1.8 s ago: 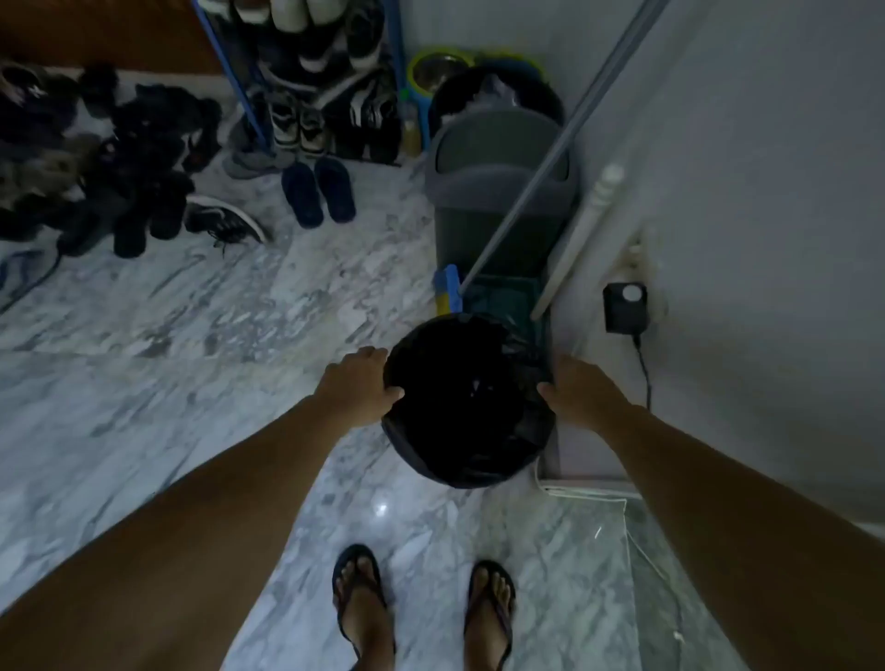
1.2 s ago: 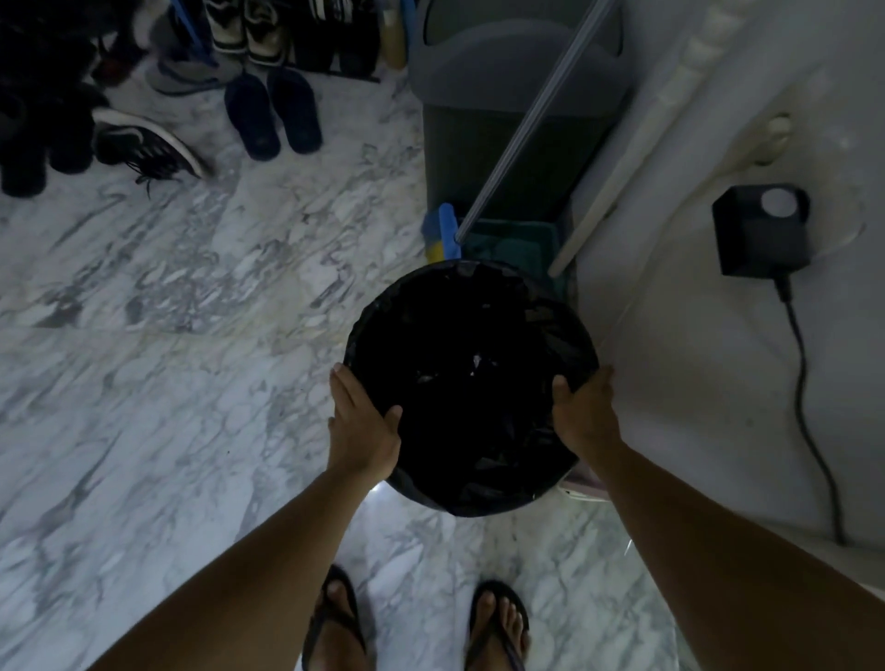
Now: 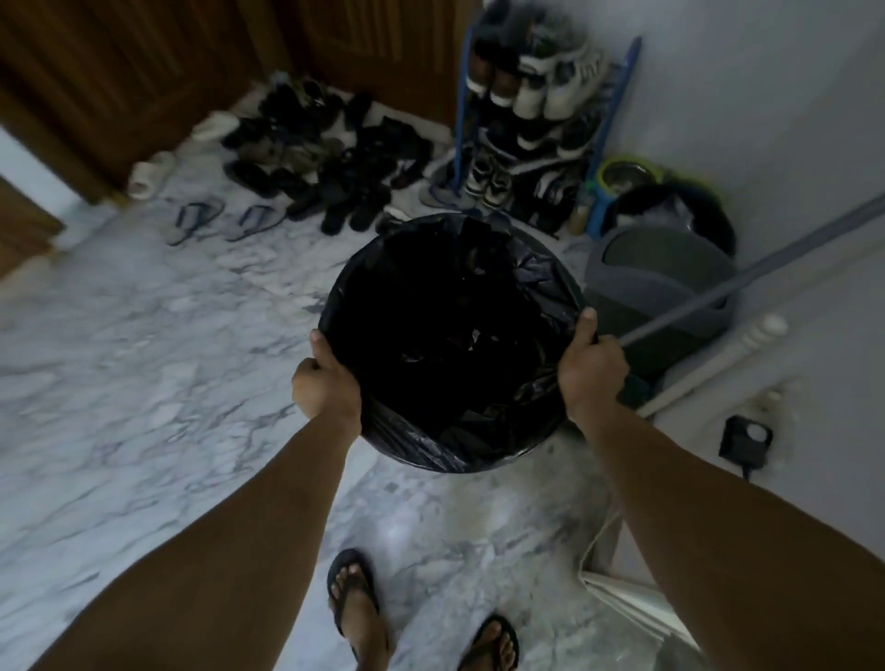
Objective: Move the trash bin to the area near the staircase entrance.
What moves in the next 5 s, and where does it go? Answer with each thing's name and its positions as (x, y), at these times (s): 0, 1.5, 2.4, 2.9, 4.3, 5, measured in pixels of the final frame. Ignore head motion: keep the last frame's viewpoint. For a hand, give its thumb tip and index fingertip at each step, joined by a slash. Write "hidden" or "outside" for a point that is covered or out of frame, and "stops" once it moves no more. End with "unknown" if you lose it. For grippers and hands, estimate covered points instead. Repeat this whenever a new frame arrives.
pink trash bin with black liner: (454, 342) outside hidden hidden outside outside
right hand: (594, 308)/(583, 342) outside unknown

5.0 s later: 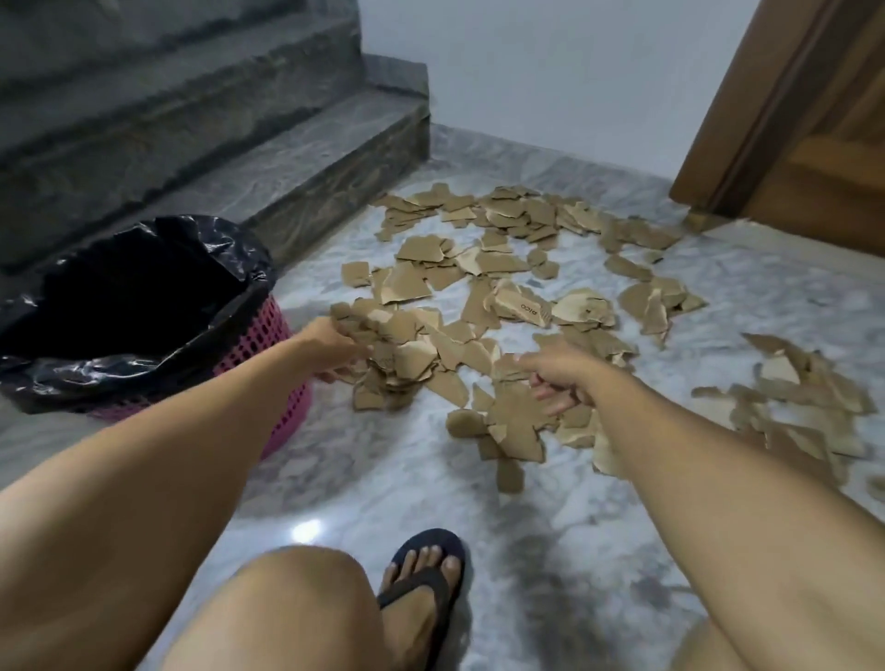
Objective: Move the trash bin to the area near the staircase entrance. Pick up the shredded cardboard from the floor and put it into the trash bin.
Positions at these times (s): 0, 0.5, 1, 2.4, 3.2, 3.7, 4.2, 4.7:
handful of cardboard scraps: (394, 357) (398, 359) (418, 362) (442, 380) (422, 398) (386, 330) (204, 227) (141, 308)
handful of cardboard scraps: (532, 415) (532, 415) (519, 399) (515, 389) (471, 431) (473, 373) (334, 250) (185, 288)
left hand: (369, 352)/(361, 355) (403, 381)/(391, 375) (434, 377)/(396, 359) (450, 382)/(428, 379) (428, 402)/(409, 390) (394, 338)/(375, 328) (203, 237)/(168, 220) (119, 296)/(42, 301)
right hand: (511, 358)/(525, 365) (568, 413)/(611, 427) (546, 411)/(563, 409) (524, 382)/(539, 381) (455, 445)/(498, 419) (449, 378)/(487, 364) (298, 226)/(358, 234) (161, 237)/(202, 247)

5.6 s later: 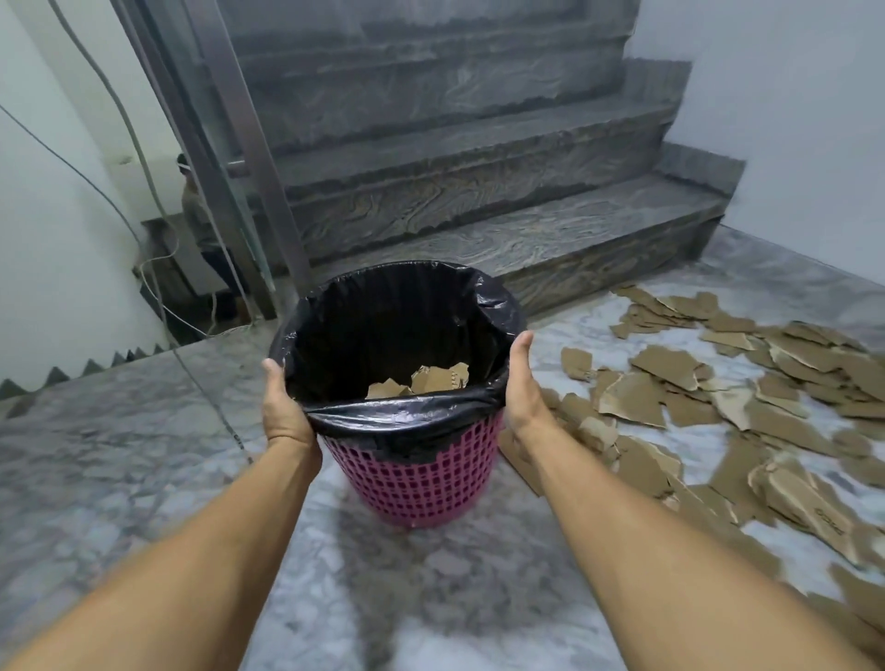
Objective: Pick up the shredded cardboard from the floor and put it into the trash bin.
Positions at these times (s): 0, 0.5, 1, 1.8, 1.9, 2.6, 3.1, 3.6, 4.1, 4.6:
pink trash bin with black liner: (401, 394) (543, 428) stops
large bunch of cardboard scraps: (629, 463) (629, 463) (629, 463) (680, 517) (688, 522) (735, 543) (732, 539) (729, 536) (718, 522) (741, 406)
left hand: (274, 349)/(315, 350) (273, 406)/(315, 434) (535, 480)/(520, 486) (613, 448)/(552, 427) (629, 470)/(566, 429) (686, 515)/(609, 470) (710, 522)/(655, 492) (704, 498)/(644, 467) (670, 495)/(658, 470) (666, 383)/(653, 355)
right hand: (518, 319)/(499, 341) (561, 354)/(547, 387) (720, 474)/(701, 498) (794, 547)/(840, 567) (760, 543)/(799, 549) (843, 588)/outside (784, 532)/(832, 564) (844, 510)/(816, 538) (775, 532)/(800, 538) (809, 411)/(833, 410)

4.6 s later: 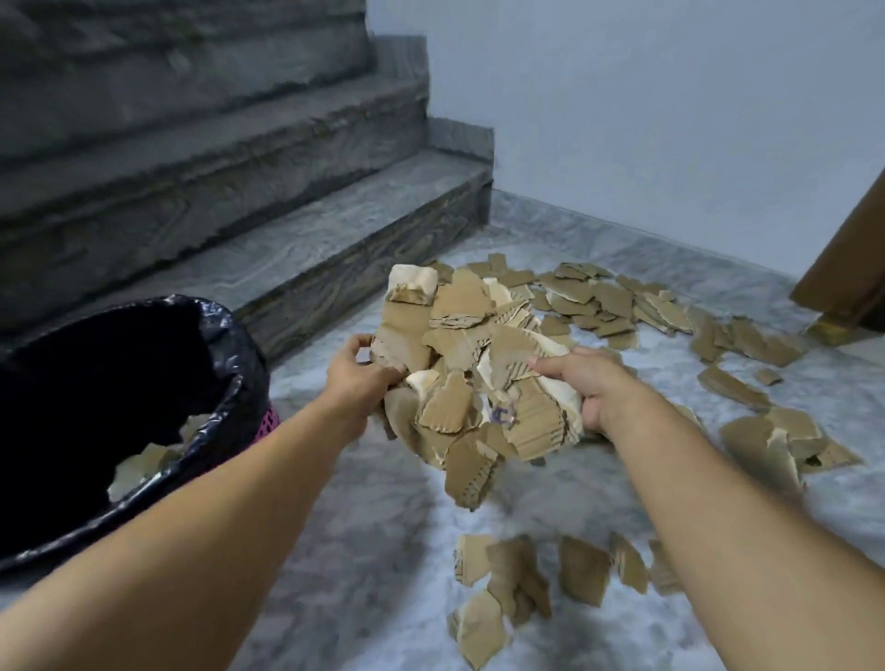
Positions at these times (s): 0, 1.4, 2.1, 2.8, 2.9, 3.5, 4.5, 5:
large bunch of cardboard scraps: (470, 374) (96, 479) hidden hidden hidden hidden hidden hidden
small handful of cardboard scraps: (495, 588) (495, 588) (495, 588) (503, 593) (503, 595) (468, 605) (317, 449) (17, 449)
small handful of cardboard scraps: (611, 567) (611, 567) (611, 567) (588, 581) (589, 587) outside (425, 475) (151, 398)
left hand: (403, 372)/(388, 347) (89, 423)/(80, 427) (481, 593)/(475, 512) (489, 629)/(521, 558) (488, 629)/(521, 559) (481, 622)/(490, 570) (350, 471)/(353, 405) (42, 409)/(3, 354)
right hand: (510, 366)/(541, 353) (275, 370)/(281, 367) (574, 582)/(598, 575) (586, 572)/(593, 550) (587, 571)/(590, 546) outside/(535, 634) (385, 469)/(429, 439) (70, 319)/(185, 324)

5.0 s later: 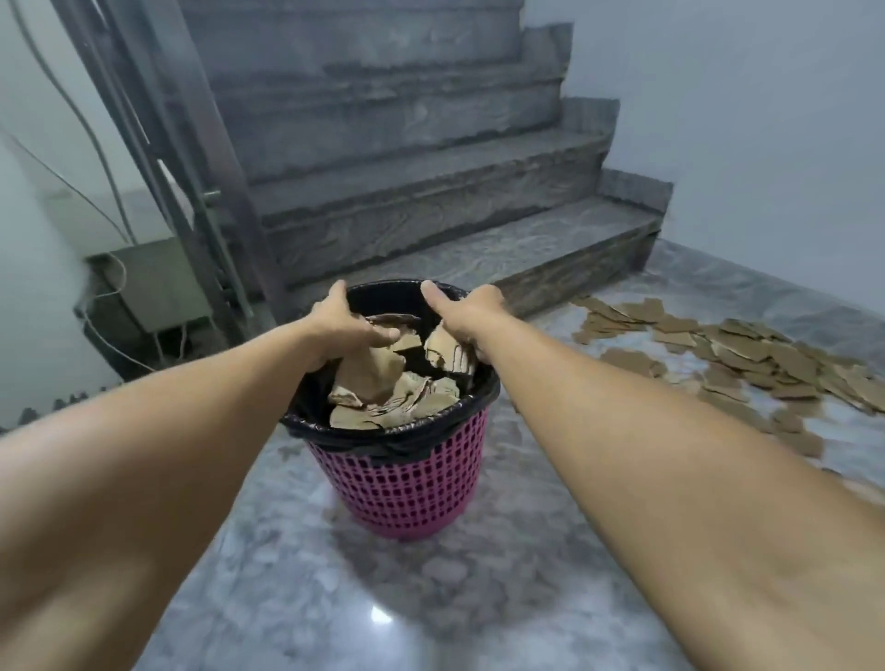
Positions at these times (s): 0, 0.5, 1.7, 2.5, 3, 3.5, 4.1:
pink trash bin with black liner: (397, 415) (397, 402) (460, 364) stops
left hand: (409, 336)/(360, 298) (306, 352)/(281, 366) (533, 330)/(458, 264) outside/(841, 493) (864, 546)/(808, 482) (850, 513)/(777, 468) outside/(818, 494)
right hand: (426, 280)/(471, 301) (485, 351)/(495, 342) (597, 325)/(604, 336) outside outside outside outside

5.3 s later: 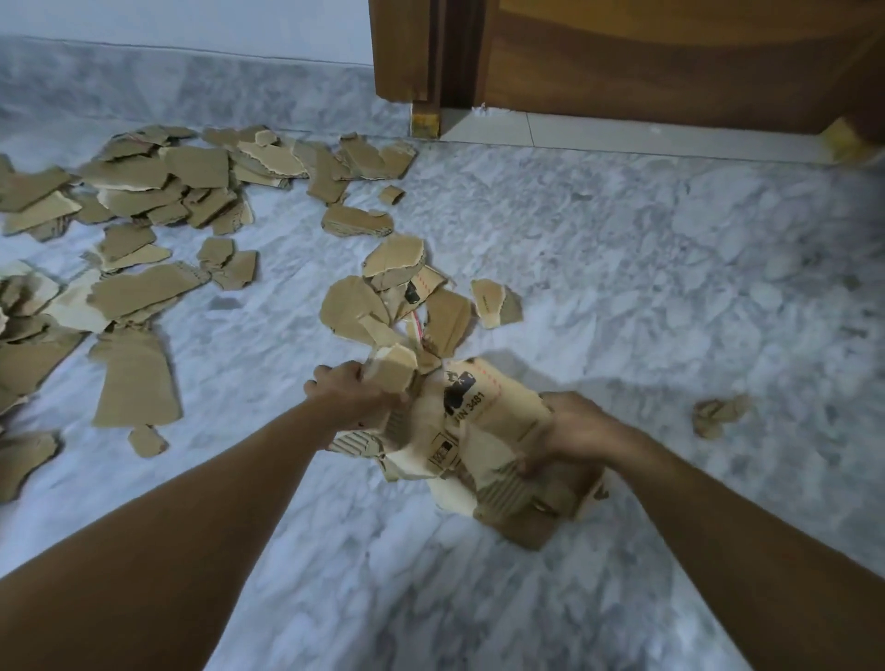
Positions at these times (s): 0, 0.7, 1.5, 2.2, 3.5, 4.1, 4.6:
bunch of printed cardboard scraps: (463, 440) (435, 471) hidden hidden hidden hidden hidden
folded cardboard scraps: hidden hidden (405, 497) (405, 497) (405, 497) (434, 479) (445, 447)
left hand: (403, 403)/(366, 379) (378, 463)/(345, 433) unknown
right hand: (516, 473)/(525, 421) (499, 504)/(498, 450) outside unknown

